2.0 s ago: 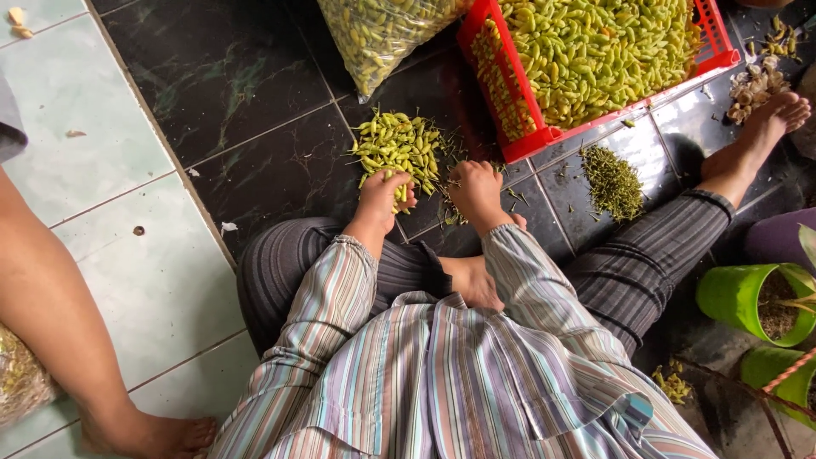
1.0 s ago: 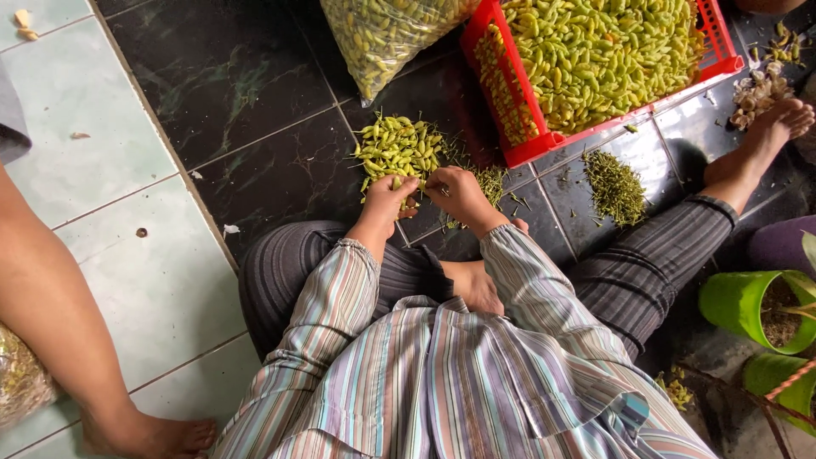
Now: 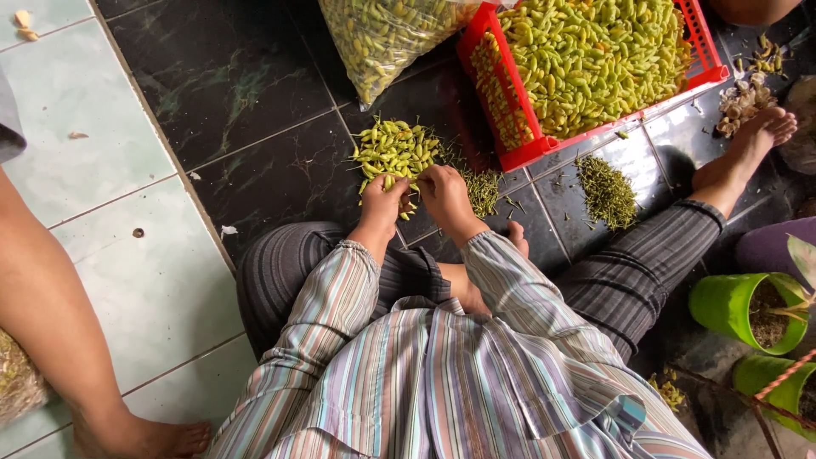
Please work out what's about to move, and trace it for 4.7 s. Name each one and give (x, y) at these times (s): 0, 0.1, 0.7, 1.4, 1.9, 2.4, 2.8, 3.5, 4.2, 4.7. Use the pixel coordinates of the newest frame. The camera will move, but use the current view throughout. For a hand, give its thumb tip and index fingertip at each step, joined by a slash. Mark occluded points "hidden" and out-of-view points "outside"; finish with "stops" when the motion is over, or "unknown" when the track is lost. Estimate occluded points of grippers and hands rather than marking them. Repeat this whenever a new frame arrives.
handful of green chilies: (403, 198) (403, 197) (401, 200) (404, 205) (401, 202) (394, 195) (391, 190) (466, 140) hidden hidden
single green chili: hidden hidden hidden hidden hidden hidden hidden hidden (372, 261) (395, 237)
left hand: (408, 177)/(405, 179) (407, 177)/(403, 179) (408, 176)/(402, 178) (418, 182)/(411, 183) (411, 183)/(404, 185) (388, 167)/(399, 178) (373, 162)/(400, 174) (459, 101)/(482, 116) (331, 240)/(314, 237) (395, 236)/(387, 247)
right hand: (420, 180)/(421, 178) (420, 181)/(420, 178) (428, 188)/(429, 191) (426, 192)/(425, 187) (431, 186)/(431, 182) (427, 209)/(437, 201) (414, 188)/(416, 180) (463, 262)/(474, 239) (468, 283)/(477, 258) (460, 260)/(467, 240)

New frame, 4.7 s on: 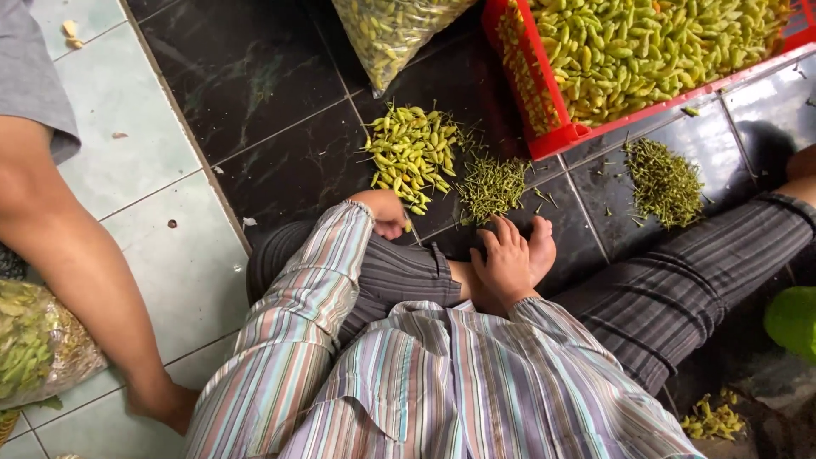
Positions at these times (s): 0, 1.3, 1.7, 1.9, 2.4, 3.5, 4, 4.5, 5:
left hand: (405, 224)/(397, 235) (388, 151)/(391, 151) (422, 173)/(422, 177) (427, 184)/(425, 184) (424, 181)/(424, 180) (415, 162)/(415, 159) (421, 170)/(419, 170) (397, 142)/(402, 148) (416, 158)/(416, 156)
right hand: (472, 253)/(480, 232) (423, 203)/(426, 203) (428, 181)/(428, 179) (424, 189)/(428, 185) (447, 186)/(452, 187) (430, 147)/(432, 159) (420, 159)/(425, 165) (446, 151)/(446, 151) (435, 153)/(431, 155)

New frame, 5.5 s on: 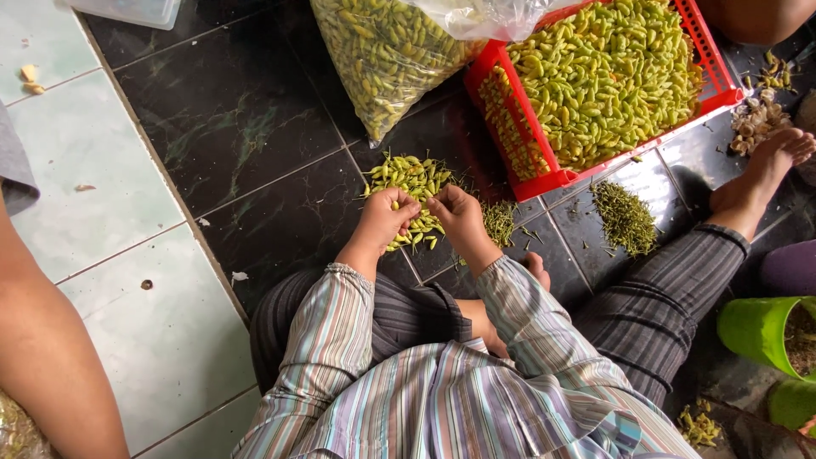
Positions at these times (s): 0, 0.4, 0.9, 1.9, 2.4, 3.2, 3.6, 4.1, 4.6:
handful of green chilies: (399, 208) (399, 209) (398, 210) (423, 225) (425, 225) (424, 227) (421, 215) (413, 204) (387, 205)
left hand: (418, 206)/(414, 206) (413, 200)/(414, 193) (409, 193)/(409, 197) (441, 231)/(437, 228) (438, 235)/(436, 228) (435, 240)/(432, 237) (436, 220)/(433, 223) (408, 189)/(423, 194) (383, 180)/(391, 187)
right hand: (429, 201)/(432, 207) (456, 220)/(457, 212) (427, 209)/(434, 200) (460, 212)/(446, 220) (466, 231)/(459, 243) (449, 227)/(450, 243) (473, 244)/(481, 231) (436, 251)/(437, 243) (425, 202)/(425, 199)

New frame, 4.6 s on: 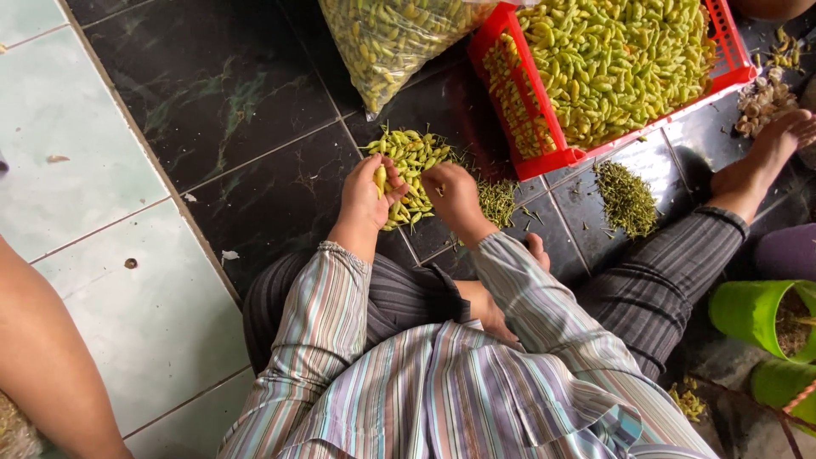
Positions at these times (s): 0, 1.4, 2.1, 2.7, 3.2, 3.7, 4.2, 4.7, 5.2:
handful of green chilies: (381, 180) (388, 177) (394, 181) (407, 188) (396, 183) (389, 176) (405, 186) (395, 180) (402, 186)
left hand: (377, 153)/(386, 160) (406, 164)/(401, 168) (401, 157)/(397, 161) (426, 180)/(421, 183) (402, 158)/(402, 161) (391, 152)/(397, 156) (419, 170)/(416, 173) (401, 159)/(402, 159) (418, 168)/(413, 165)
right hand: (421, 177)/(421, 175) (457, 192)/(463, 186) (426, 172)/(427, 175) (433, 167)/(434, 177) (464, 191)/(467, 181) (426, 169)/(427, 164) (432, 178)/(434, 177) (466, 189)/(466, 185) (441, 182)/(445, 170)

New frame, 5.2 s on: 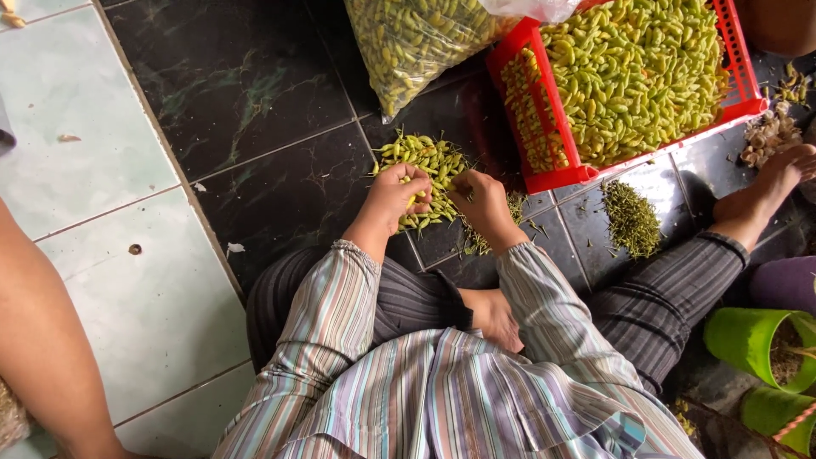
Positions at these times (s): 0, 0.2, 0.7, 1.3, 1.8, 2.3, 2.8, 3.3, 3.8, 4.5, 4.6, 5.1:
right hand: (450, 194)/(455, 182) (448, 192)/(448, 179) (449, 191)/(449, 181) (465, 175)/(468, 176) (452, 195)/(451, 191) (445, 189)/(444, 190) (480, 214)/(480, 204) (463, 186)/(468, 183) (439, 188)/(439, 190) (435, 188)/(437, 184) (433, 189)/(435, 183) (447, 180)/(461, 165)

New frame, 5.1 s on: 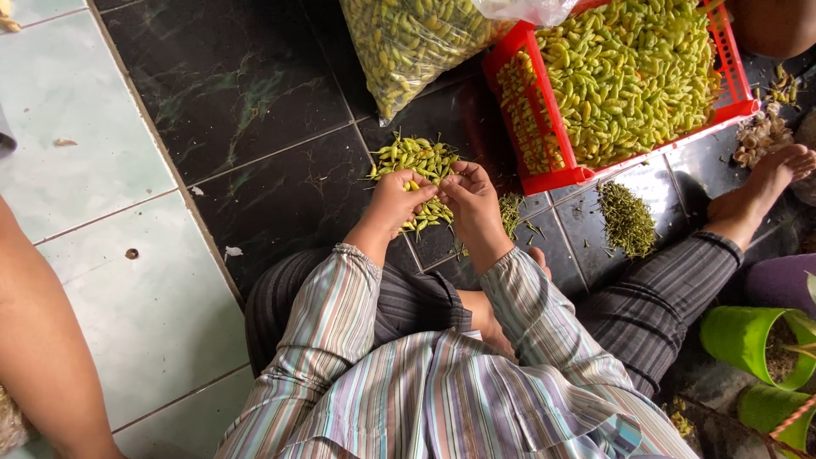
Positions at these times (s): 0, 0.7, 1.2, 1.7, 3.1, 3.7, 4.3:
handful of green chilies: (413, 190) (409, 197) (410, 203) (410, 201) (415, 205) (408, 197) (413, 209)
left hand: (434, 190)/(430, 187) (423, 175)/(424, 162) (433, 178)/(425, 187) (431, 186)/(425, 187) (438, 187)/(431, 188) (417, 173)/(418, 168) (434, 188)/(429, 187)
right hand: (442, 181)/(456, 165) (445, 198)/(455, 192) (443, 197)/(445, 189) (440, 190)/(442, 188) (444, 191)/(446, 190) (453, 187)/(461, 178) (440, 191)/(444, 188)

